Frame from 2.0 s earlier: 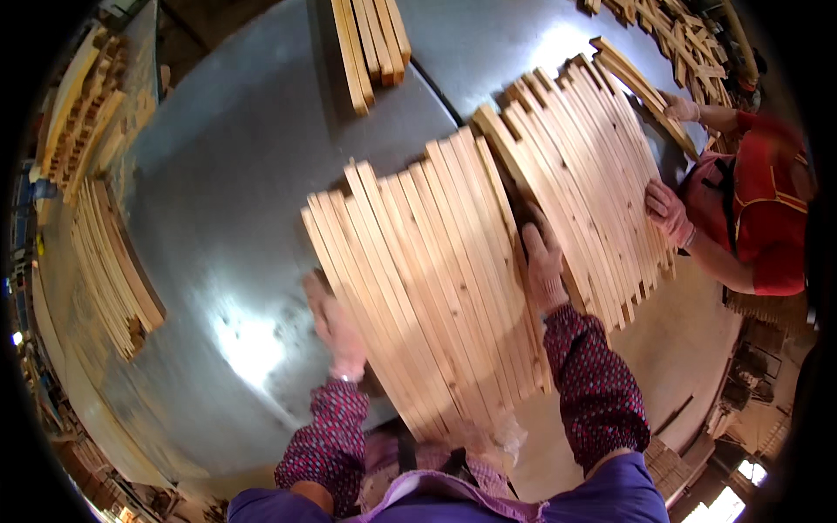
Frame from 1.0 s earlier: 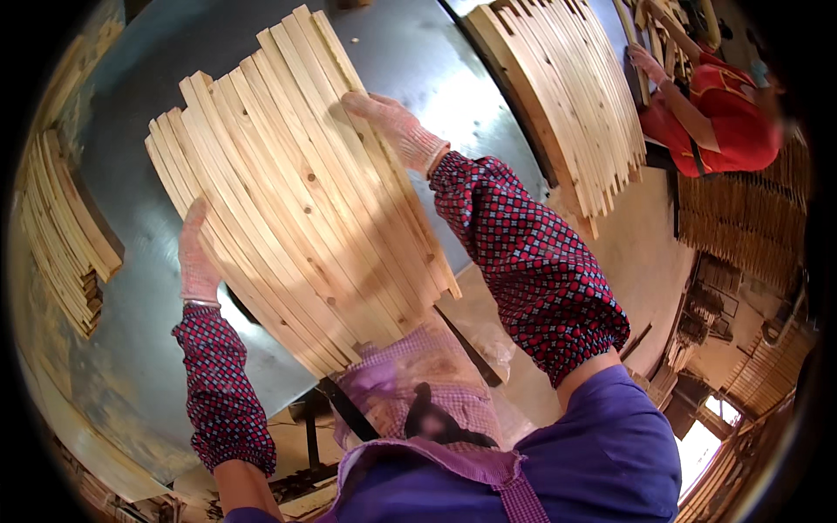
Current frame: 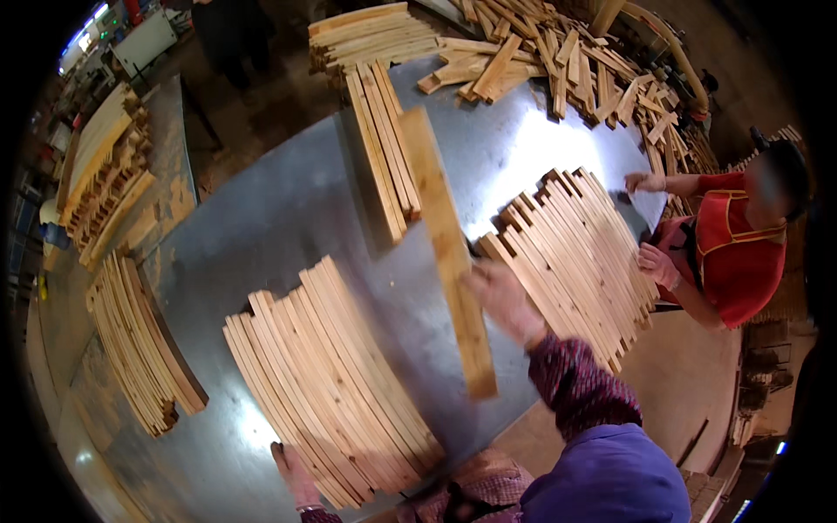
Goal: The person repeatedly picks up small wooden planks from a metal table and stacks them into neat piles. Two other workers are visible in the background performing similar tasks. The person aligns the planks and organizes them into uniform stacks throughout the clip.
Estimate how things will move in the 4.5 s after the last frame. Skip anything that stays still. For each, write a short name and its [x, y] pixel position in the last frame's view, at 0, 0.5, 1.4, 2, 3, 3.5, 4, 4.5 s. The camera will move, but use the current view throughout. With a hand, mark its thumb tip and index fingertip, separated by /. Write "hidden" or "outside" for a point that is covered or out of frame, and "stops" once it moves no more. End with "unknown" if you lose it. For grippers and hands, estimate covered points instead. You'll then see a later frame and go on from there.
wide batch of pale wooden planks: [330, 386] [330, 386] [338, 375] [329, 386] [165, 297] [274, 356] [268, 356] [263, 360]
single wooden plank: [449, 255] [412, 133] [377, 142] stops
left hand: [284, 447]/[273, 442] [309, 446]/[276, 452] [287, 448]/[288, 431] [254, 396]/[242, 380] [123, 419]/[123, 389] [250, 402]/[234, 378] [249, 385]/[221, 369] [275, 464]/[279, 448]
right hand: [459, 273]/[457, 271] [421, 130]/[426, 133] [398, 379]/[403, 361] [375, 330]/[379, 307] [275, 246]/[250, 224] [329, 335]/[320, 298] [330, 319]/[328, 289] [390, 409]/[390, 389]

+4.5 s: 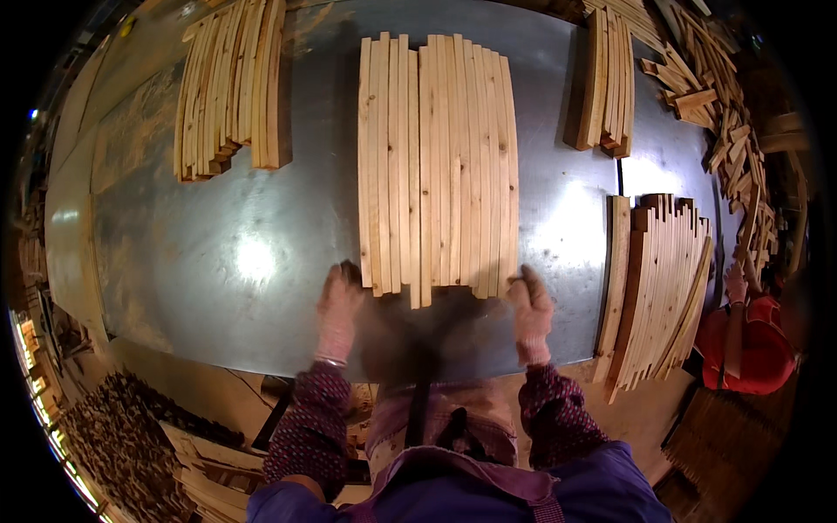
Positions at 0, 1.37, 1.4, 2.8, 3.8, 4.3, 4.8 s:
wide batch of pale wooden planks: [438, 163] [438, 163] [438, 163] [424, 149] [424, 83] stops
single wooden plank: hidden [636, 112] [653, 124] [636, 86] [629, 81] [617, 75] [618, 76]
left hand: [337, 278]/[343, 265] [371, 225]/[340, 209] [373, 226]/[340, 208] [394, 300]/[346, 242] [480, 243]/[461, 190] [478, 244]/[467, 195] [477, 249]/[470, 199]
right hand: [512, 283]/[517, 266] [605, 184]/[609, 187] [614, 183]/[619, 186] [473, 195]/[484, 198] [613, 149]/[619, 150] stops

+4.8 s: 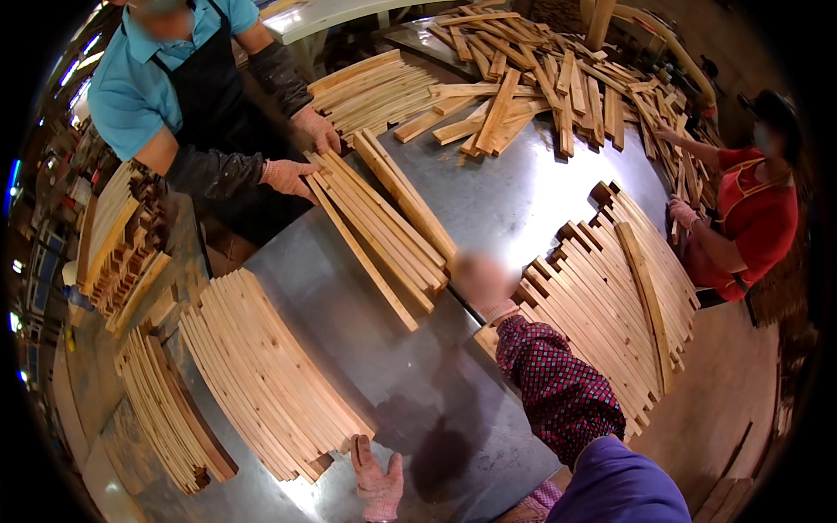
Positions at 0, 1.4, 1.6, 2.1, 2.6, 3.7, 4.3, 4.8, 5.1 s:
yellowish wooden plank: hidden hidden hidden hidden [589, 322] [291, 486] [262, 511] [258, 494] [244, 477]
reddish-brown wooden plank: [647, 301] [647, 301] [647, 301] [644, 307] [619, 309] [299, 489] [270, 498] [263, 479] [251, 455]
knotty wooden plank: [487, 340] [549, 394] [552, 402] [552, 402] [545, 397] [534, 399] stops
left hand: [399, 459]/[361, 436] [452, 499]/[440, 470] [465, 488]/[449, 458] [533, 456]/[524, 428] [597, 425]/[584, 400] outside/[317, 516] outside outside/[273, 502] [265, 505]/[258, 484]
right hand: [458, 267]/[465, 259] [578, 455]/[589, 441] [619, 420]/[636, 405] [643, 388]/[658, 373] [629, 383]/[645, 348] outside outside [340, 521]/[327, 516] [322, 508]/[319, 484]

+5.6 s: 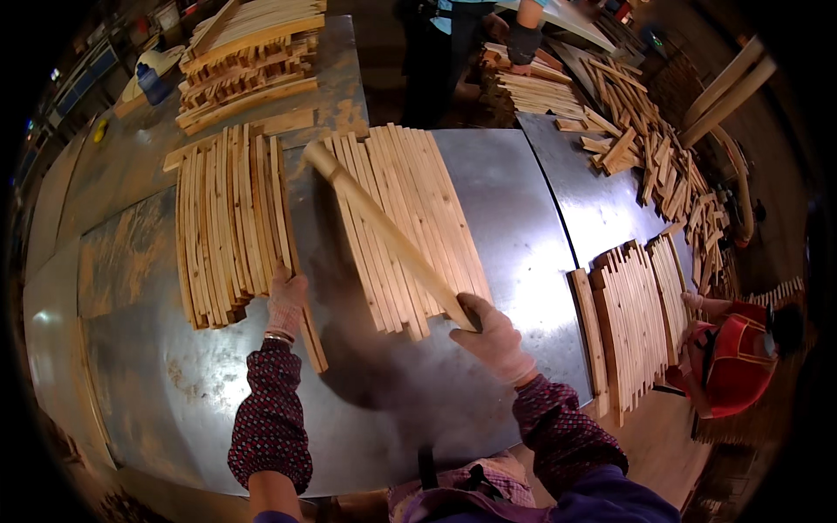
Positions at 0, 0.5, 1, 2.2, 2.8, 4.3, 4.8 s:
yellowish wooden plank: [290, 255] [274, 215] [273, 223] [283, 226] stops
reddish-brown wooden plank: [392, 238] [468, 268] [519, 269] [539, 257] [547, 187] [560, 177] [560, 177]
small bunch of wooden planks: hidden hidden hidden [638, 348] [638, 348] [548, 382] [530, 392]
single pale wooden plank: hidden hidden hidden hidden hidden [573, 375] [554, 395]
left hand: [298, 276]/[287, 262] [283, 245]/[269, 223] [273, 239]/[268, 209] [540, 353]/[525, 319] [540, 238]/[530, 218] [566, 398]/[540, 384] [539, 408]/[529, 401]
right hand: [457, 328]/[465, 299] [488, 326]/[489, 307] [547, 326]/[500, 315] [524, 297]/[517, 291] [596, 345]/[591, 334] [576, 393]/[571, 388] [563, 399]/[557, 391]

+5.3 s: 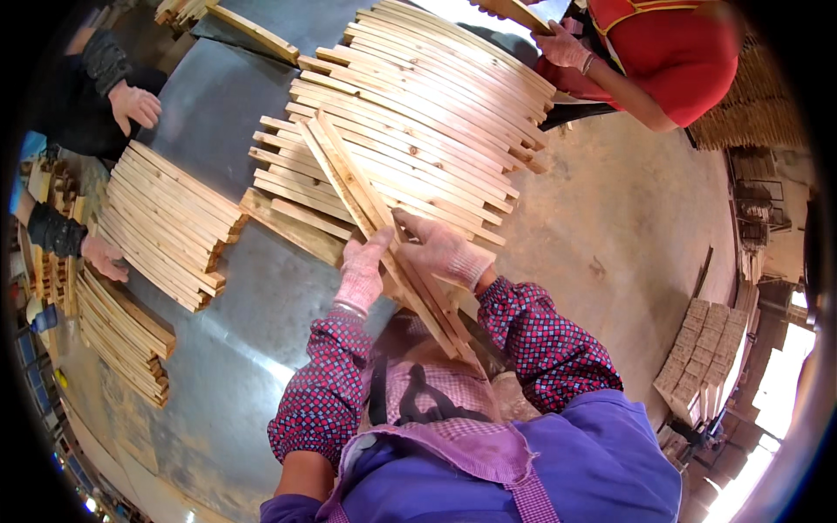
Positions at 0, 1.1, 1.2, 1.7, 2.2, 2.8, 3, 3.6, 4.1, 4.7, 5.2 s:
small bunch of wooden planks: [377, 235] [235, 315] [228, 330] [223, 330] [213, 320] [152, 202] [166, 113] [224, 34] [234, 32] [228, 40] [237, 39]
single pale wooden plank: [392, 233] [279, 244] [265, 250] [230, 266] [226, 286] [162, 188] [178, 103] hidden hidden hidden hidden
knotty wooden plank: [307, 234] [307, 234] [307, 234] [307, 234] [307, 234] [307, 234] [307, 234] [307, 234] [307, 234] [307, 234] [279, 209]
left hand: [385, 229]/[379, 225] [236, 321]/[250, 299] [225, 332]/[238, 311] [217, 331]/[229, 315] [221, 318]/[224, 308] [171, 201]/[175, 197] [164, 143]/[178, 146] [224, 168]/[219, 167] [229, 228]/[227, 224] [294, 280]/[271, 276] [369, 261]/[348, 260]
right hand: [399, 246]/[395, 214] [292, 247]/[282, 267] [275, 247]/[269, 267] [225, 260]/[230, 257] [229, 306]/[230, 285] [212, 239]/[194, 197] [196, 145]/[194, 110] [244, 52]/[247, 23] [251, 48]/[281, 21] [226, 50]/[246, 18] [514, 161]/[525, 157]

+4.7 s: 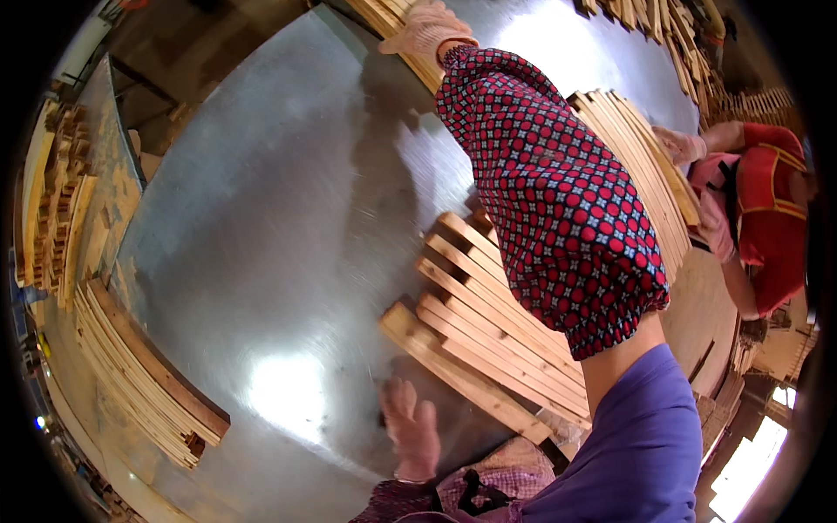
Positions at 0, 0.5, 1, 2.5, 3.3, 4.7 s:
small bunch of wooden planks: [399, 29] [485, 64] stops
wide batch of pale wooden planks: [504, 320] [549, 323] [555, 330] [479, 377] outside [350, 393]
knotty wooden plank: [464, 375] [500, 387] [518, 392] [399, 406] outside [298, 433]
left hand: [427, 401]/[387, 381] [513, 395]/[479, 378] [532, 404]/[495, 382] [361, 357]/[391, 342] [186, 487]/[162, 419] [357, 425]/[322, 401]
right hand: [392, 43]/[430, 9] [654, 326]/[656, 317] [644, 305]/[623, 304] [551, 288]/[523, 289] [468, 256]/[378, 189] [360, 395]/[354, 368]

